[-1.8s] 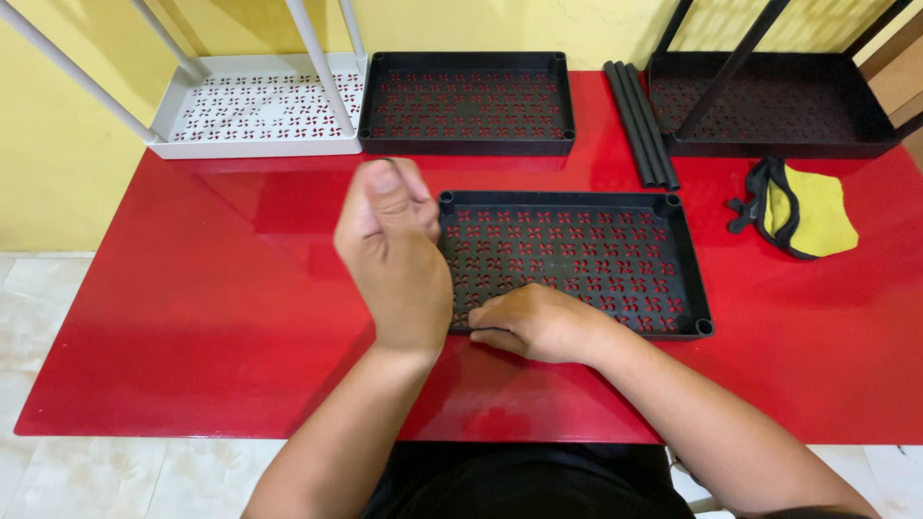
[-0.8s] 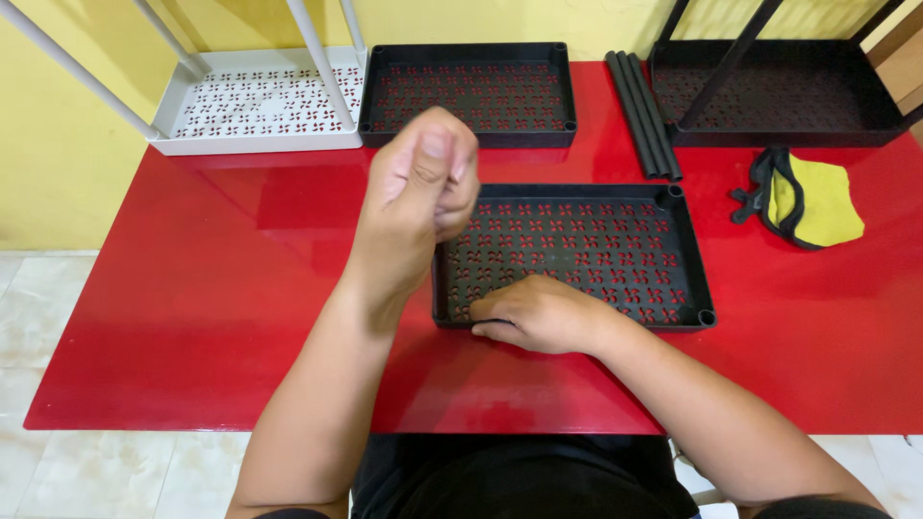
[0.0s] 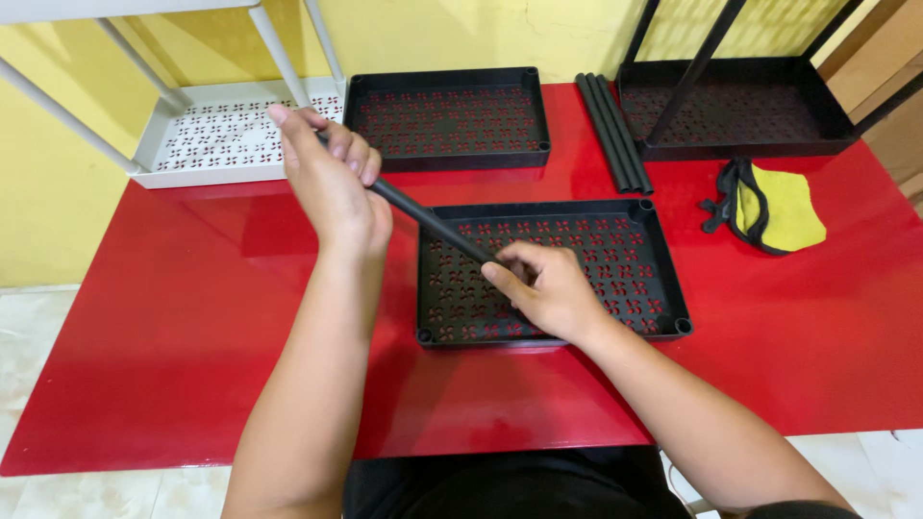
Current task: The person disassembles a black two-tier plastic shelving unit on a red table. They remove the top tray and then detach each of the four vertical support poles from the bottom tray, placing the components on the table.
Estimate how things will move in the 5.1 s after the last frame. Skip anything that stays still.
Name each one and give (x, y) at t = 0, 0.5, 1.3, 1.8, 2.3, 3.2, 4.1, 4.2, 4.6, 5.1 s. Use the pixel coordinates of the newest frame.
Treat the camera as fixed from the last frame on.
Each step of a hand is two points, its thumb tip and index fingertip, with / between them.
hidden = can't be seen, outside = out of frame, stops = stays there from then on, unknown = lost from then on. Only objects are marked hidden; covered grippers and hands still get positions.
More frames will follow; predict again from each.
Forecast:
black plastic pole: (418, 213) (621, 78) (594, 142) (604, 132) (603, 128) hidden hidden hidden hidden hidden
bunch of black poles: (614, 133) (614, 133) (614, 133) (614, 133) (614, 133) (617, 124) (608, 120) (604, 118) (499, 102) (439, 125)
black perforated tray: (548, 274) (548, 274) (548, 274) (496, 275) (498, 271) (495, 256) (489, 251) stops
left hand: (271, 114)/(321, 131) (502, 226)/(493, 181) (418, 218)/(420, 192) (395, 223)/(385, 211) (391, 220)/(379, 209) (376, 189)/(372, 193) (377, 196)/(374, 195) (378, 197)/(374, 194) (385, 202)/(377, 197) (386, 200)/(377, 196)
right hand: (488, 273)/(492, 272) (638, 168)/(649, 148) (627, 190)/(636, 175) (624, 184)/(642, 188) (602, 205)/(608, 193) (604, 168)/(634, 138) (625, 178)/(628, 109) (629, 175)/(633, 102) (546, 149)/(523, 87) (492, 150)/(461, 108)

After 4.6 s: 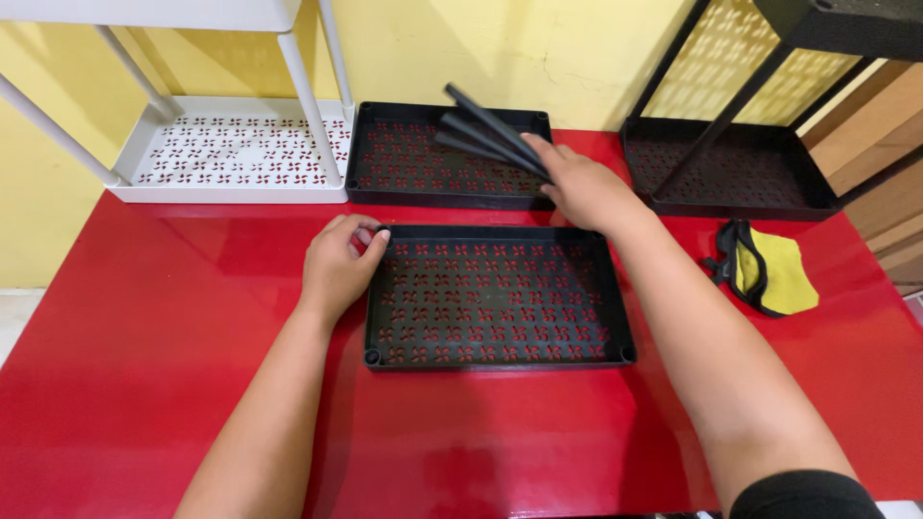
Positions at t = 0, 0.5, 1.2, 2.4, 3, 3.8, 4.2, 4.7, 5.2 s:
bunch of black poles: (511, 147) (450, 165) (450, 170) (504, 108) (612, 180) (602, 186) (618, 194) stops
black perforated tray: (496, 297) (496, 297) (496, 297) (496, 297) (496, 297) (496, 297) (496, 297) (489, 291) (469, 128)
left hand: (384, 234)/(375, 228) (385, 232)/(375, 227) (383, 232)/(372, 226) (377, 218)/(369, 199) (467, 210)/(468, 188) (492, 232)/(492, 187) (441, 237)/(433, 196) (382, 372)/(373, 334) (374, 187)/(363, 158)
right hand: (547, 192)/(528, 132) (493, 189)/(465, 146) (497, 193)/(483, 161) (540, 160)/(550, 133) (627, 222)/(641, 168) (606, 215)/(621, 187) (615, 240)/(612, 218) (615, 371)/(610, 344) (573, 204)/(580, 179)

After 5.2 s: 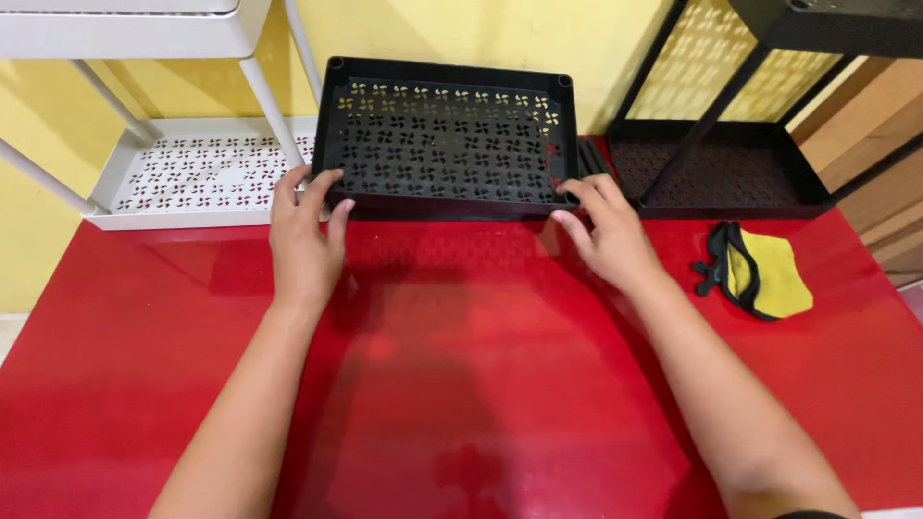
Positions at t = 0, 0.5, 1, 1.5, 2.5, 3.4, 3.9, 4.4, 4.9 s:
black perforated tray: (447, 140) (439, 153) (440, 153) (471, 147) stops
black two-tier shelf: (753, 78) (753, 78) (753, 78) (753, 78) (753, 78) (802, 94) (862, 64) (798, 32) (557, 196)
left hand: (349, 205)/(336, 176) (353, 209)/(341, 185) (359, 222)/(344, 166) (399, 251)/(385, 203) (664, 206)/(656, 132) (699, 179)/(696, 163) (713, 156)/(712, 139) (610, 168)/(607, 147) (400, 324)/(396, 306)
right hand: (556, 216)/(562, 189) (545, 211)/(550, 179) (541, 219)/(556, 165) (548, 228)/(547, 209) (829, 208)/(906, 175) (863, 195)/(889, 178) (907, 190)/outside (895, 211)/(921, 183) (688, 352)/(691, 321)

